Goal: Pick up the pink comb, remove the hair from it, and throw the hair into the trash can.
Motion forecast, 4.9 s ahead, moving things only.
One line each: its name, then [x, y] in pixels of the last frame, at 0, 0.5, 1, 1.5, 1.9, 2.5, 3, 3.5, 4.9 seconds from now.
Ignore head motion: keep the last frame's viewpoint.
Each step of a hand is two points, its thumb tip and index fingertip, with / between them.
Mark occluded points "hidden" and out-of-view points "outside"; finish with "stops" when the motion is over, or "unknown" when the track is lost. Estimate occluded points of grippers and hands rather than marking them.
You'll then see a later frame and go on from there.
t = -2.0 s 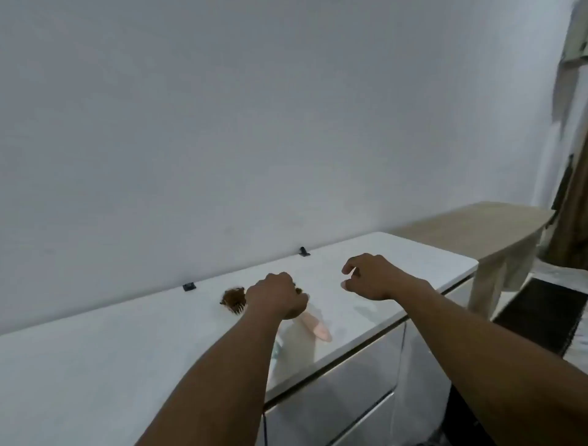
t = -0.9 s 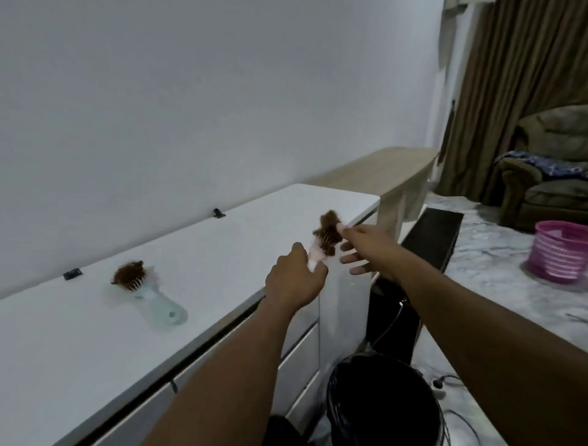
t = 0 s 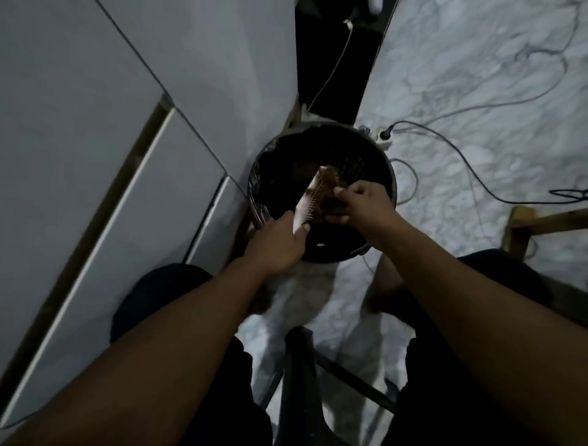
pink hairbrush: [300, 219] [308, 202] [305, 194] [306, 188] [303, 193] [296, 190] [312, 195] [309, 193] [317, 197]
clump of brown hair: [325, 191] [327, 176] [321, 168] [335, 165] [331, 167] [343, 172] hidden hidden hidden
left hand: [308, 221]/[298, 227] [310, 205]/[300, 203] [310, 192]/[303, 197] [312, 186]/[305, 192] [306, 197]/[301, 194] [298, 197]/[291, 196] [316, 200]/[314, 198] [313, 198]/[312, 200] [322, 206]/[316, 207]
right hand: [337, 190]/[346, 199] [319, 155]/[332, 156] [324, 155]/[327, 154] [329, 160]/[330, 161] [312, 177]/[313, 167] [336, 170]/[339, 163] [320, 158]/[324, 166] [359, 152]/[349, 159] [348, 152]/[344, 161]

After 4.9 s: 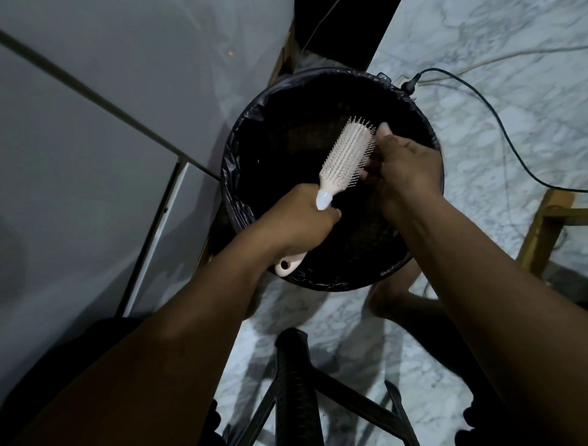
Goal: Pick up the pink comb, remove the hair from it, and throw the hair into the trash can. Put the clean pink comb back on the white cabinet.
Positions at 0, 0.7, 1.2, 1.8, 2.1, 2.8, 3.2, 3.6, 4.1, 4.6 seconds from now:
pink hairbrush: [326, 193] [300, 196] [251, 171] hidden hidden hidden hidden hidden hidden hidden
left hand: [335, 210]/[328, 216] [309, 205]/[297, 201] [292, 219]/[250, 213] unknown
right hand: [380, 127]/[374, 141] [334, 187]/[354, 161] [428, 135]/[427, 152] unknown

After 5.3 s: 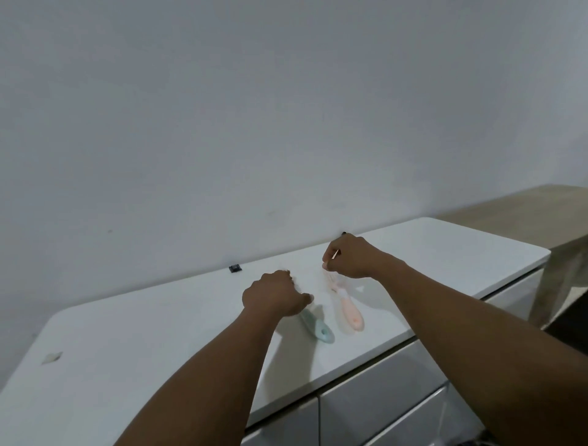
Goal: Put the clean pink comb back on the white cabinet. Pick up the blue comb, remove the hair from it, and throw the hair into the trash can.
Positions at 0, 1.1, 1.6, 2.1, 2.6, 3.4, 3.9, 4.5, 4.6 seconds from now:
light blue hairbrush: [309, 318] [390, 259] outside outside outside outside outside outside outside
clump of brown hair: hidden [386, 214] outside outside outside outside outside stops
left hand: [312, 296]/[287, 278] [389, 261]/[370, 263] outside/[564, 347] outside outside outside outside outside outside
right hand: [324, 262]/[326, 263] [416, 236]/[423, 238] outside outside outside outside outside outside outside

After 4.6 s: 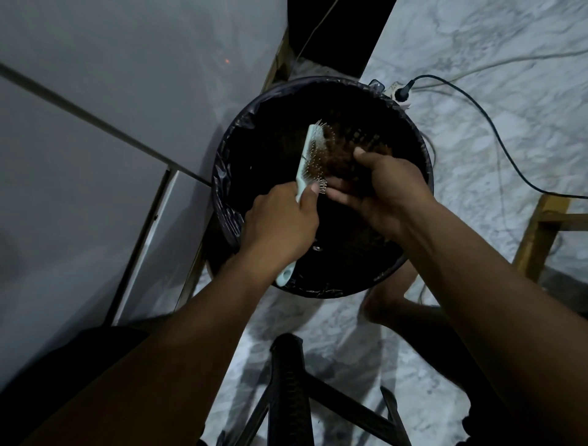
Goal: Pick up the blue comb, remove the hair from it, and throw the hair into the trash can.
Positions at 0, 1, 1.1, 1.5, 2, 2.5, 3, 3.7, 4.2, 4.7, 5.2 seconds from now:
light blue hairbrush: [301, 198] [307, 198] [306, 198] [309, 198] [310, 196] [308, 195] [322, 196] [325, 211] [311, 215] [293, 237] hidden
clump of brown hair: [338, 154] [336, 165] [339, 165] [339, 170] [351, 173] hidden hidden hidden hidden hidden hidden
left hand: [316, 179]/[305, 215] [322, 180]/[310, 211] [323, 181]/[310, 214] [324, 184]/[312, 207] [328, 181]/[315, 205] [325, 180]/[312, 208] [336, 175]/[327, 216] [345, 191]/[332, 230] [328, 193]/[316, 229] [314, 227]/[291, 243] unknown
right hand: [355, 153]/[342, 153] [356, 151]/[357, 160] [358, 148]/[354, 149] [345, 151]/[343, 168] [345, 155]/[343, 163] [343, 144]/[340, 159] [381, 133]/[366, 155] [355, 140]/[363, 153] [393, 149]/[382, 164] [326, 195]/[343, 185] unknown

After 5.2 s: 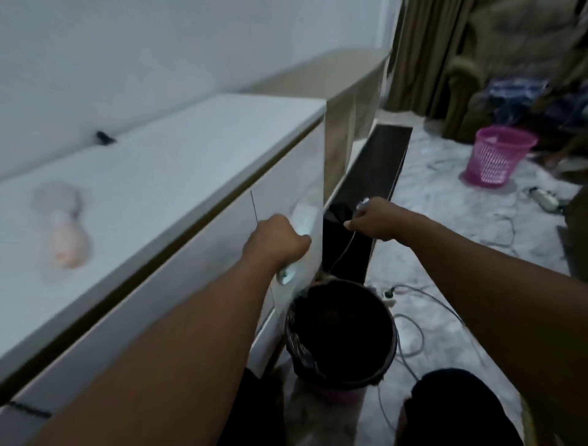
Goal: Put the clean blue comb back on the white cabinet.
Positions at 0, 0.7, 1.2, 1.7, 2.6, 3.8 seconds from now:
pink hairbrush: [64, 225] [64, 225] [64, 225] [64, 225] [15, 235] outside
light blue hairbrush: [296, 241] outside outside outside outside outside
left hand: [310, 237]/[287, 237] outside outside outside outside outside
right hand: [347, 224]/[362, 235] [73, 75]/[102, 58] outside/[6, 168] [23, 220]/[47, 187] [25, 231]/[31, 221] outside

